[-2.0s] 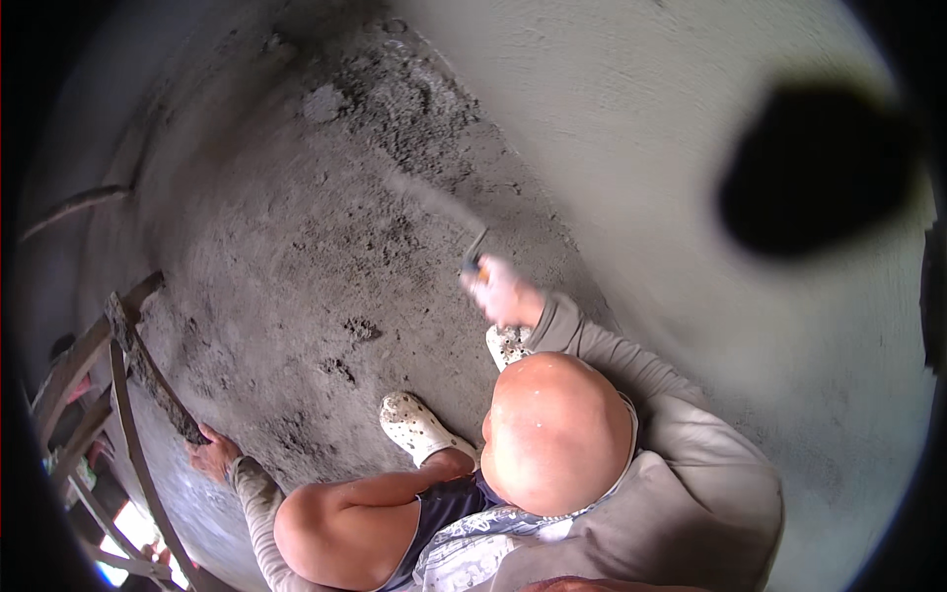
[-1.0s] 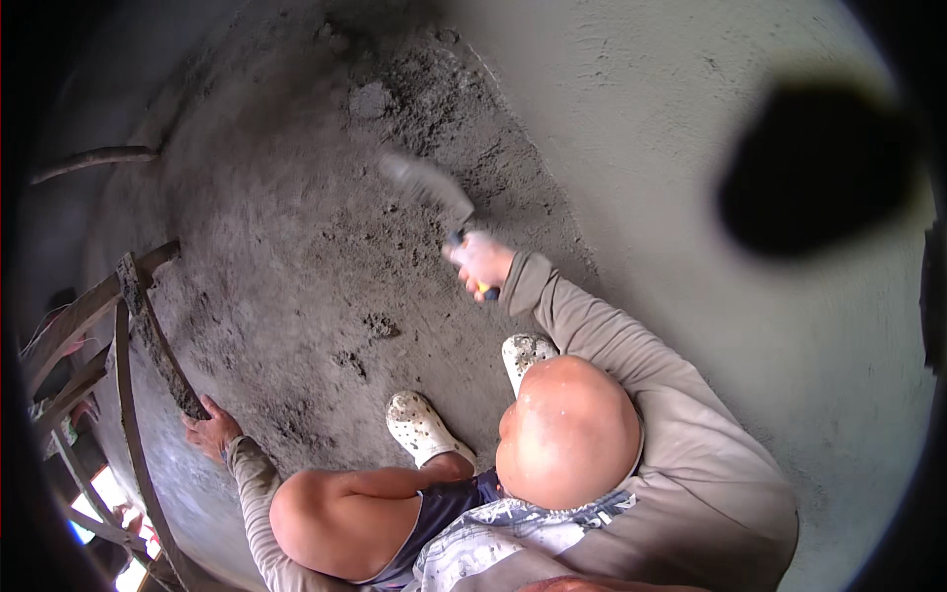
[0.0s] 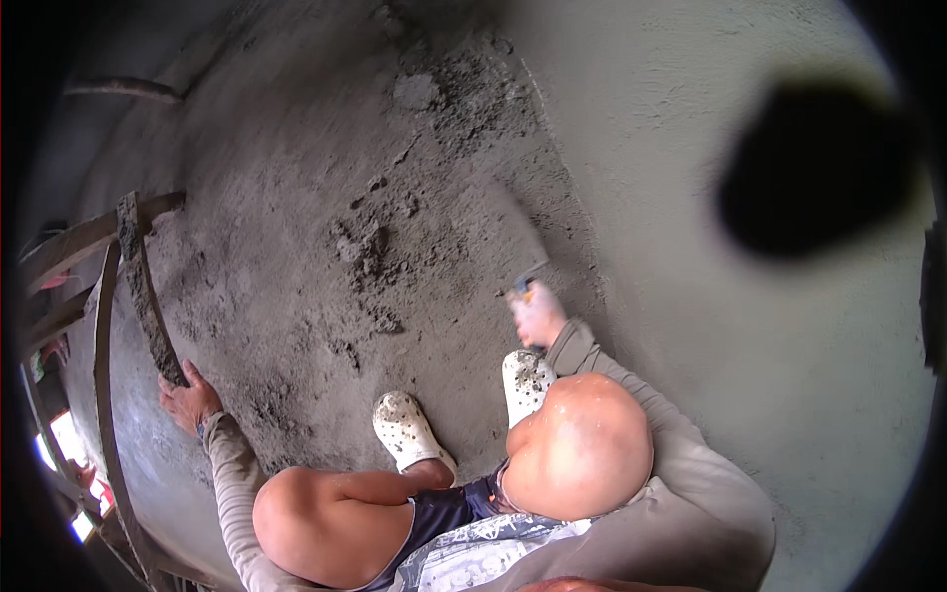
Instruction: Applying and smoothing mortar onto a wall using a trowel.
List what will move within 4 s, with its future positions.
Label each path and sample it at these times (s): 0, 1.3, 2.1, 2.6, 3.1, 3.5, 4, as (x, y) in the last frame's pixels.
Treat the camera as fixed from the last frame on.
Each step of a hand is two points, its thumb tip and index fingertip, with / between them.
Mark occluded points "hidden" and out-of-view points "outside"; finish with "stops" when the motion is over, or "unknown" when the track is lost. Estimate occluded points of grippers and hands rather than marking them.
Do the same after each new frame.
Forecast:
steel trowel with yellow and black handle: (518, 241) (413, 183) (515, 102) (533, 70) (474, 78) (479, 90) (496, 107)
right hand: (513, 288)/(520, 292) (438, 233)/(446, 242) (496, 158)/(500, 171) (516, 95)/(519, 110) (466, 119)/(474, 132) (480, 139)/(483, 146) (490, 149)/(490, 164)

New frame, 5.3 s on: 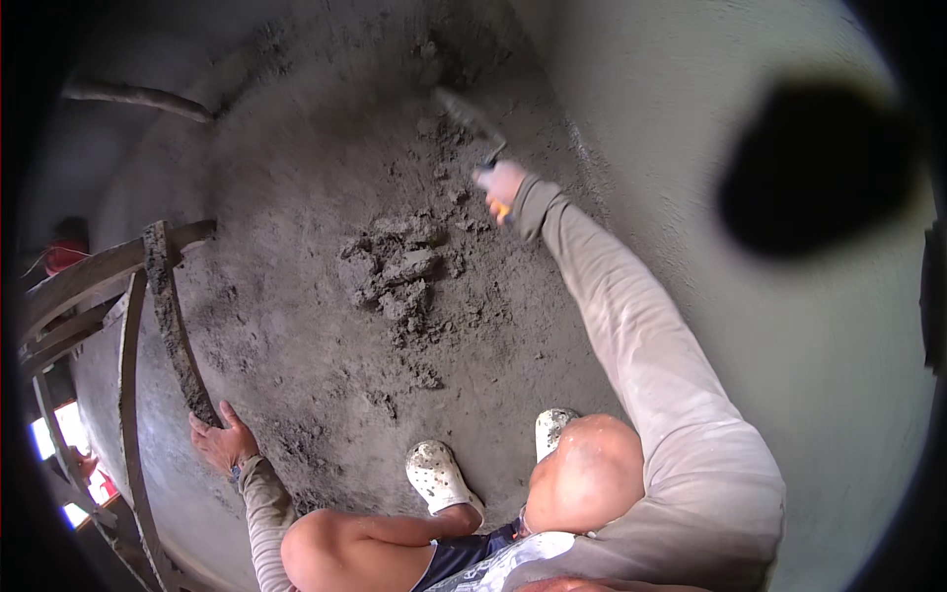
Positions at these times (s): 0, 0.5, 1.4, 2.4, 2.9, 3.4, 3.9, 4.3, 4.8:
steel trowel with yellow and black handle: (475, 127) (564, 123) (559, 59) (421, 147) (477, 211) (511, 242) (489, 227) (491, 214) (475, 193)
small dark stone: hidden hidden hidden hidden hidden hidden (356, 436) (273, 457) hidden
left hand: (220, 404)/(186, 416) (221, 400)/(188, 410) (199, 386)/(175, 401) (198, 387)/(177, 402) (283, 322)/(261, 311) (374, 285)/(352, 263) (366, 445)/(346, 419) (293, 470)/(256, 447) unknown
right hand: (475, 175)/(483, 187) (559, 166)/(549, 174) (534, 97)/(530, 104) (474, 200)/(475, 191) (521, 277)/(524, 255) (541, 275)/(547, 257) (526, 284)/(534, 267) (527, 264)/(527, 241) (549, 242)/(549, 239)

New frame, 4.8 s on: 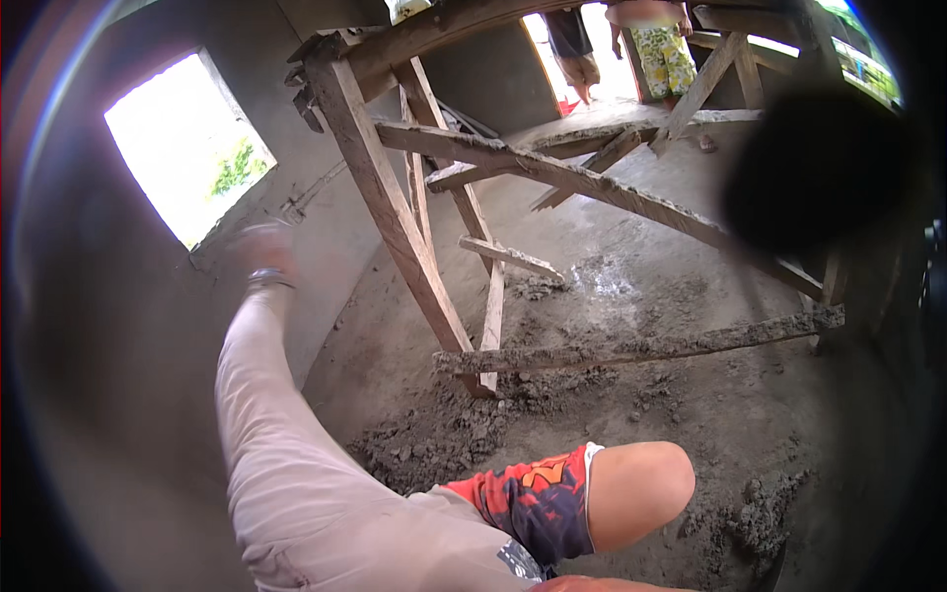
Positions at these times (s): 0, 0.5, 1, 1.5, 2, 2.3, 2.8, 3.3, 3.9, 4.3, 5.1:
steel trowel with yellow and black handle: (772, 570) (760, 539) (738, 585) hidden (767, 537) hidden (791, 567) (789, 509) (813, 526) (831, 526) (806, 493)
left hand: (289, 258)/(286, 252) (540, 411)/(539, 402) (710, 550)/(740, 546) (679, 563)/(712, 563) (687, 565)/(719, 563) (671, 572)/(705, 571) (663, 573)/(693, 569) (696, 562)/(720, 561) (719, 535)/(737, 536) (716, 536)/(732, 538) (714, 530)/(737, 527)
right hand: outside (719, 567)/(731, 570) outside outside (730, 573)/(735, 575) outside outside (759, 558)/(759, 563) (775, 567)/(778, 573) (820, 535)/(822, 523) (777, 528)/(776, 524)

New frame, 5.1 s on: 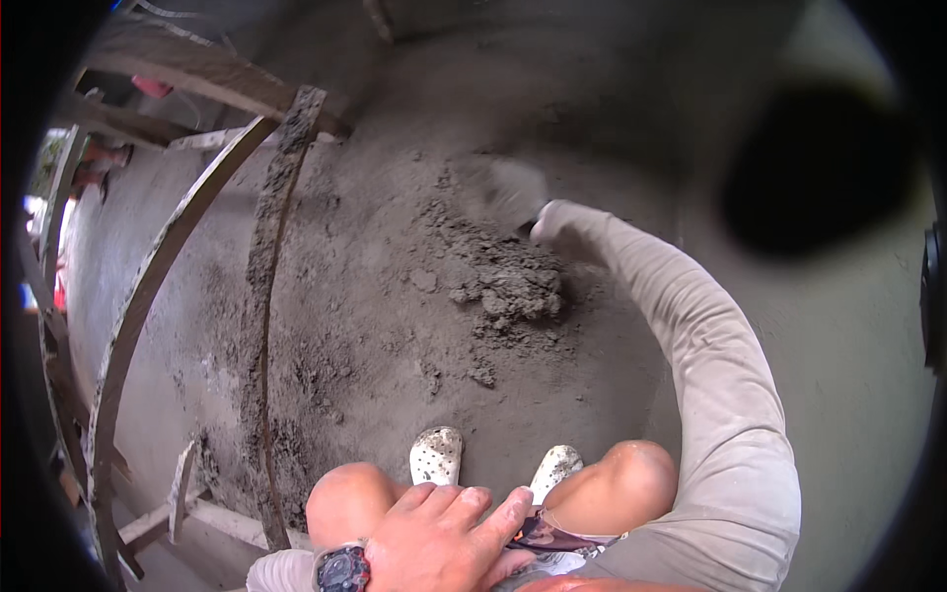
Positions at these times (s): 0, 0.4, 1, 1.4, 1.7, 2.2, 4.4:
steel trowel with yellow and black handle: (512, 192) (612, 214) (641, 274) (497, 290) (468, 330) (562, 345) (567, 257)
left hand: (509, 559)/(520, 499) (517, 566)/(523, 507) (533, 582)/(541, 531) outside/(551, 550) outside/(550, 553) outside/(551, 545) (525, 560)/(540, 515)
right hand: (538, 240)/(531, 236) (611, 263)/(609, 262) (646, 322)/(648, 322) (534, 355)/(537, 347) (521, 366)/(524, 357) (552, 411)/(558, 407) (564, 236)/(557, 228)

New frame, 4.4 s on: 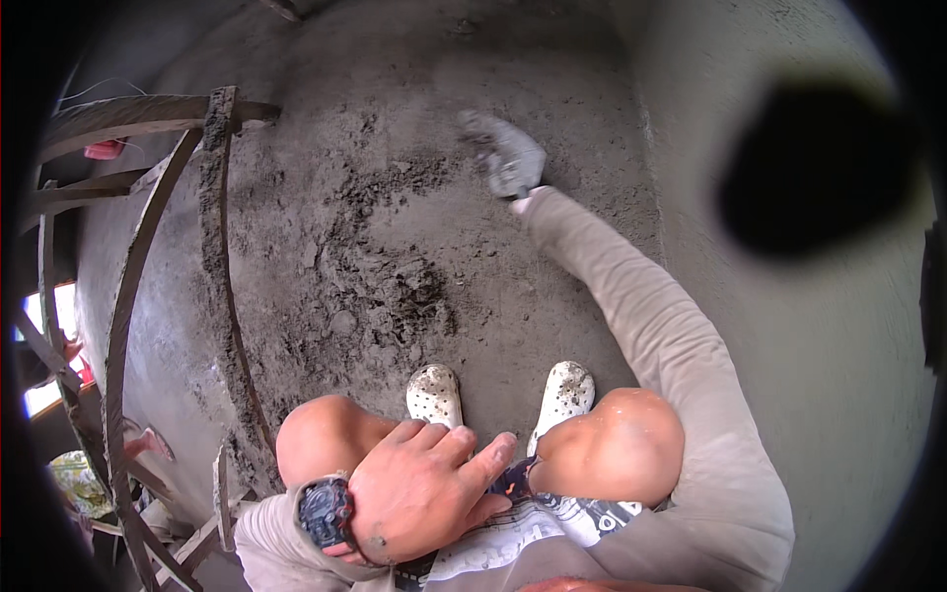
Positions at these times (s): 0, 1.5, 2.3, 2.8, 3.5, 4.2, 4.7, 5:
steel trowel with yellow and black handle: (507, 158) (643, 85) (427, 127) (450, 111) (425, 289) (413, 498) (491, 452) (482, 480)
left hand: (487, 505)/(492, 447) (415, 258)/(411, 248) (403, 237)/(395, 242) (380, 285)/(365, 283) (520, 489)/(504, 476) (376, 567)/(387, 546) (369, 569)/(375, 564) (375, 578)/(379, 582)
right hand: (497, 138)/(488, 132) (635, 116)/(650, 127) (475, 164)/(480, 159) (498, 135)/(500, 131) (514, 207)/(495, 192) (417, 490)/(410, 472) (465, 427)/(464, 420) (479, 468)/(472, 456)

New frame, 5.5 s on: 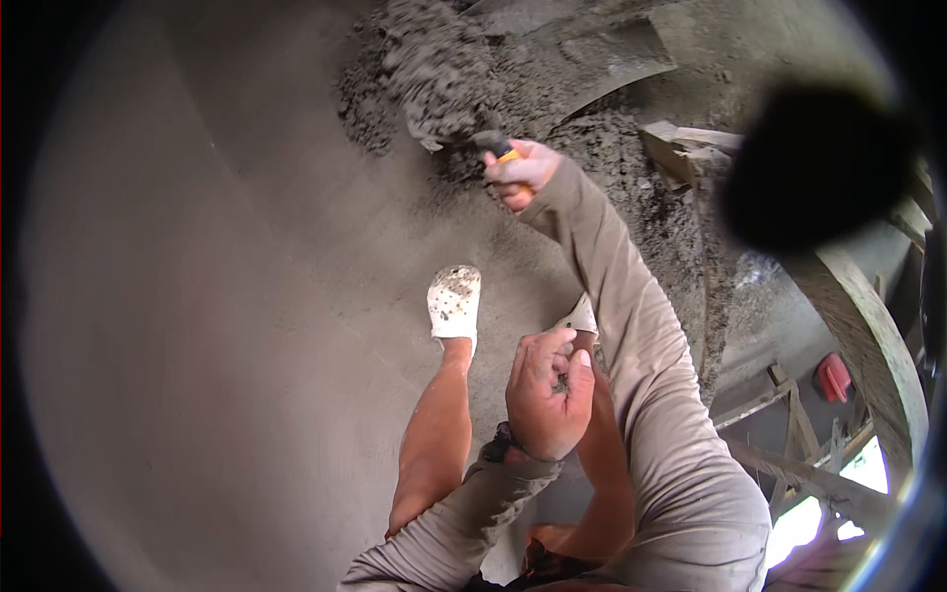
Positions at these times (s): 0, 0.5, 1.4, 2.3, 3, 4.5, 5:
steel trowel with yellow and black handle: (447, 111) (463, 203) (385, 219) (490, 78) (495, 105) (614, 473) (541, 537)
left hand: (581, 358)/(572, 334) (592, 344)/(583, 322) (442, 284)/(422, 268) (506, 338)/(492, 310) (545, 335)/(536, 309) (303, 476)/(292, 457) (495, 497)/(487, 476)
right hand: (493, 168)/(496, 160) (507, 250)/(508, 231) (432, 272)/(437, 256) (523, 189)/(524, 184) (543, 197)/(541, 189) (580, 499)/(578, 492) (567, 533)/(570, 525)

